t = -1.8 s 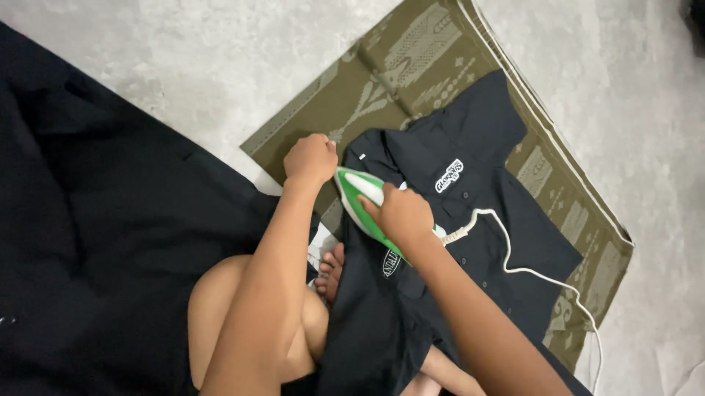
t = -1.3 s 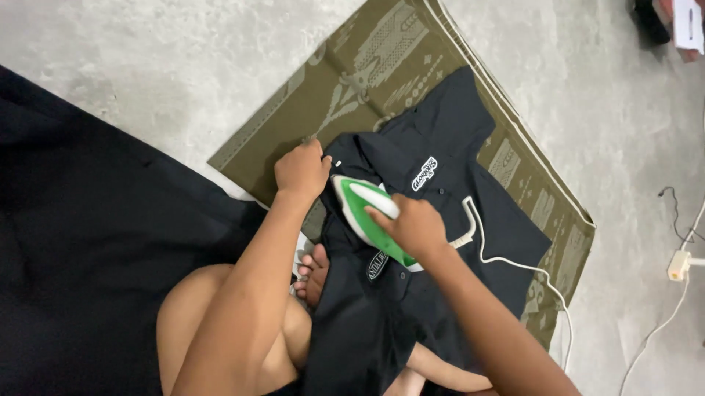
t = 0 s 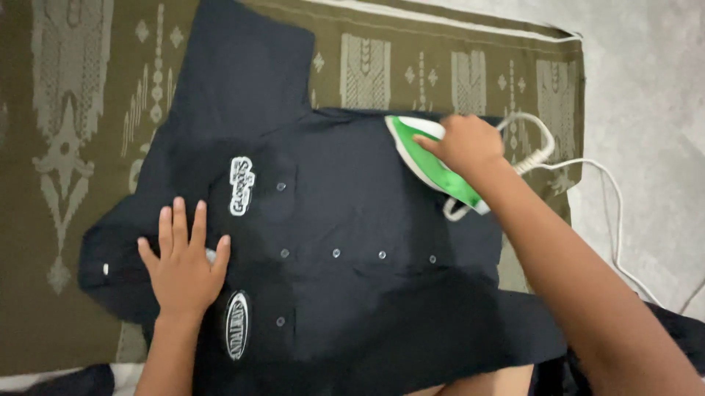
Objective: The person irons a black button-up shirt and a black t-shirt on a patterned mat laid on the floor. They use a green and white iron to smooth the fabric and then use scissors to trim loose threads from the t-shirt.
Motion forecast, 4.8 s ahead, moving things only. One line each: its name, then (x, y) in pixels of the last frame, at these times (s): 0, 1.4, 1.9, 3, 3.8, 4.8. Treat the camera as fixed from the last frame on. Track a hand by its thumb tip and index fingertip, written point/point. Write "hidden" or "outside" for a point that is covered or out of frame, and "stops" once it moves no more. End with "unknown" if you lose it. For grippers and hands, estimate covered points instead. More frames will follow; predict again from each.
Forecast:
green and white iron: (434, 163) (520, 210) (399, 211) (500, 205) (637, 229) (501, 183)
left hand: (225, 240)/(197, 204) (238, 249)/(216, 219) (233, 251)/(210, 219) (230, 252)/(204, 218) (494, 140)/(486, 122) (370, 116)/(367, 110)
right hand: (420, 140)/(455, 141) (509, 188)/(537, 191) (393, 182)/(416, 190) (496, 181)/(512, 191) (643, 233)/(651, 246) (497, 168)/(513, 175)

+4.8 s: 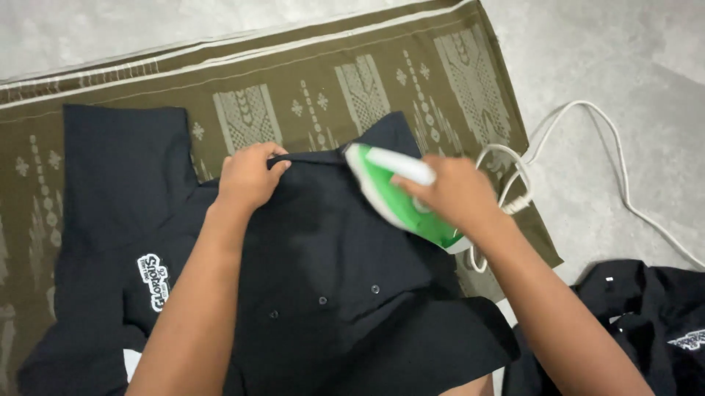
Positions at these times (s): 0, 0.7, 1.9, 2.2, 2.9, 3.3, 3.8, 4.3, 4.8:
green and white iron: (405, 196) (505, 84) (524, 89) (518, 90) (168, 234) (112, 237) (120, 187) (125, 178) (115, 169)
black button-up shirt with patches: (286, 275) (298, 265) (284, 272) stops
left hand: (286, 166)/(284, 160) (290, 165)/(284, 156) (168, 212)/(138, 193) (192, 281)/(138, 259) (187, 338)/(137, 332) (197, 333)/(147, 325) stops
right hand: (403, 180)/(428, 177) (511, 93)/(540, 90) (450, 144)/(466, 142) (527, 109)/(542, 108) (187, 227)/(168, 199) (114, 221)/(106, 200) (101, 165)/(106, 140) (111, 164)/(108, 141) (106, 165)/(105, 130)

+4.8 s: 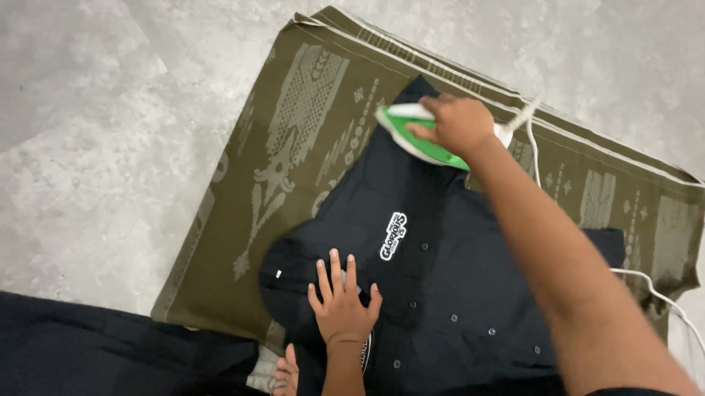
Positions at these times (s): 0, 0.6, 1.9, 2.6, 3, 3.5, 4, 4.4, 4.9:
green and white iron: (427, 136) (423, 143) (420, 155) (427, 158) (443, 148) (520, 153) outside outside outside
left hand: (372, 288)/(348, 257) (371, 287)/(347, 256) (376, 289)/(352, 258) (375, 290)/(352, 258) (376, 291)/(352, 259) (377, 291)/(356, 257) (360, 288)/(337, 261) (357, 285)/(338, 259) unknown
right hand: (415, 127)/(432, 104) (406, 134)/(436, 122) (411, 134)/(414, 117) (416, 155)/(432, 134) (423, 136)/(446, 122) (514, 119)/(541, 120) outside outside outside

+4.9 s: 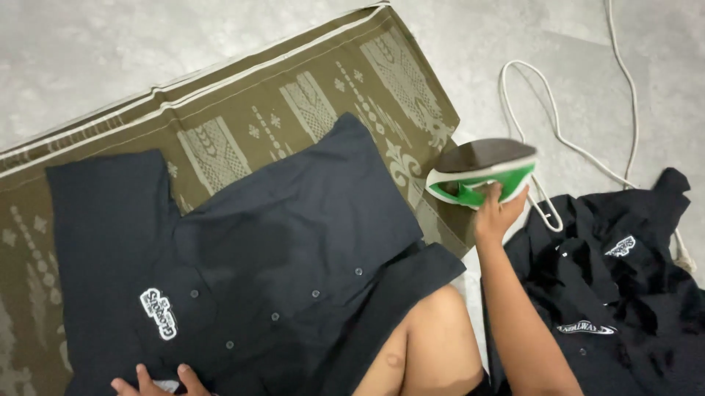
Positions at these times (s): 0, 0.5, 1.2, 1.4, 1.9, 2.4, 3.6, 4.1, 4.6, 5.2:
green and white iron: (480, 176) (460, 205) stops
black button-up shirt with patches: (253, 286) (253, 286) (240, 306) outside outside outside stops
black shirt with white back lettering: (606, 303) (606, 303) hidden hidden hidden hidden outside outside outside outside
right hand: (495, 181)/(506, 177) (413, 291)/(417, 258) outside outside outside outside outside outside/(497, 384) outside/(464, 371) outside/(404, 390)

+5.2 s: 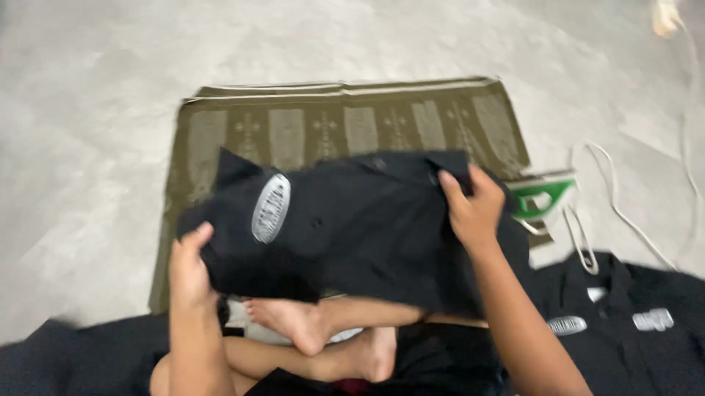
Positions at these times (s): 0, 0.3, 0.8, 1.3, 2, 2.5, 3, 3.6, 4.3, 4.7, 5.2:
black shirt with white back lettering: (352, 225) (268, 185) (268, 185) (268, 185) (289, 101) (289, 89) (283, 72) (314, 139) (297, 70) (288, 78) (298, 81)
left hand: (206, 219)/(204, 223) (183, 226)/(174, 237) (208, 264)/(207, 262) (119, 204)/(127, 198) (208, 172)/(194, 185) (211, 153)/(205, 171) (132, 172)/(130, 175) (215, 209)/(193, 218) (216, 149)/(209, 154) (236, 144)/(217, 151) (254, 136)/(230, 137)
right hand: (442, 176)/(447, 173) (344, 189)/(351, 163) (362, 231)/(366, 227) (371, 173)/(378, 157) (366, 161)/(366, 135) (359, 160)/(358, 140) (434, 121)/(430, 109) (409, 182)/(408, 182) (382, 137)/(399, 132) (393, 145)/(411, 157) (401, 140)/(406, 155)

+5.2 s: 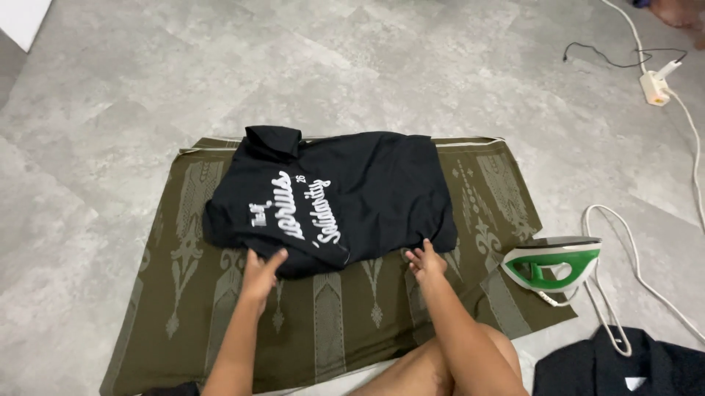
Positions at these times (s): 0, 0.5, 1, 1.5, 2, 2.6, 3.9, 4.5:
black shirt with white back lettering: (336, 201) (344, 202) (346, 224) (341, 228) (351, 231) (346, 227) (344, 243) (341, 250)
left hand: (286, 251)/(259, 248) (289, 261)/(281, 265) (319, 275)/(302, 286) (299, 307)/(272, 296) (326, 318)/(305, 313) (246, 316)/(238, 300) (239, 328)/(236, 336) (263, 323)/(247, 327)
right hand: (427, 241)/(432, 254) (418, 239)/(413, 242) (380, 256)/(403, 258) (363, 308)/(371, 296) (382, 286)/(391, 291) (487, 214)/(491, 223) (381, 321)/(380, 315) (384, 321)/(384, 314)

